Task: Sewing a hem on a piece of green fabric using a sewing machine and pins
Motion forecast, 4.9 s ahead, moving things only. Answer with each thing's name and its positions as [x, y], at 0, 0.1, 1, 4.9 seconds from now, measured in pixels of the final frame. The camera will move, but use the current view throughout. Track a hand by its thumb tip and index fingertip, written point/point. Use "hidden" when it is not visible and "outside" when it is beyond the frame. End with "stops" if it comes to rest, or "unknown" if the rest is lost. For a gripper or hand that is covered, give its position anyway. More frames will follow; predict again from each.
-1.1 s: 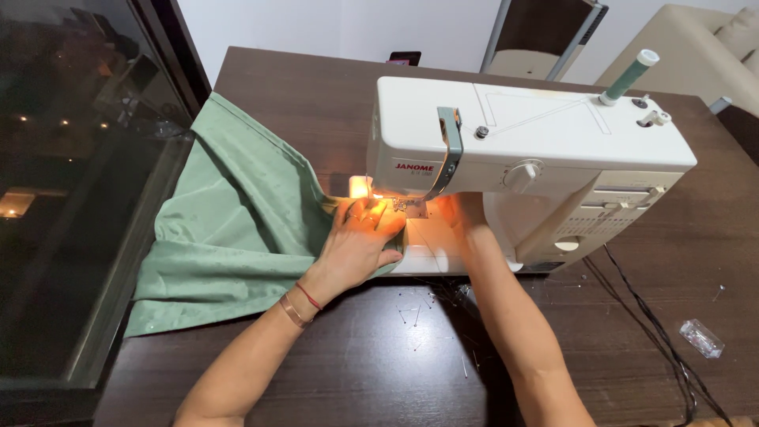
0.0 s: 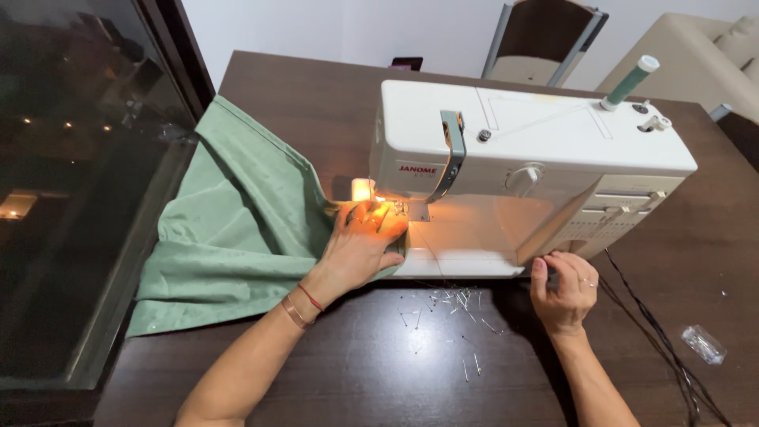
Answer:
right hand: [536, 256]/[545, 255] [536, 255]/[545, 254] [476, 265]/[486, 256] [445, 195]/[440, 191]

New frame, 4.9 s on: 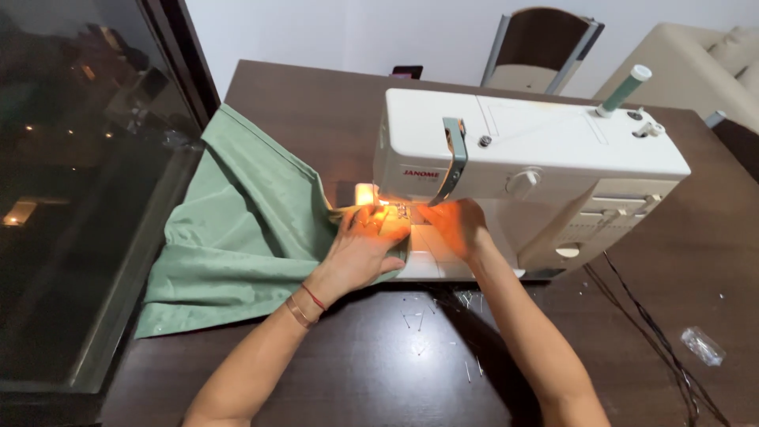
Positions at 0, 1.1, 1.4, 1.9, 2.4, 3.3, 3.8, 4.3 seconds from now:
green fabric: [244, 237] [238, 243] [233, 257] [222, 243] [224, 236] [224, 238] [232, 247] [230, 247]
left hand: [404, 266]/[405, 232] [393, 234]/[383, 232] [400, 259]/[398, 259] [367, 186]/[364, 196] [363, 175]/[356, 184] [395, 206]/[393, 214] [414, 245]/[412, 241] [400, 244]/[399, 238]
right hand: [446, 201]/[442, 197] [407, 236]/[415, 223] [408, 257]/[404, 246] [394, 218]/[411, 237] [379, 234]/[397, 249] [387, 252]/[409, 249] [392, 262]/[401, 243] [417, 240]/[412, 265]

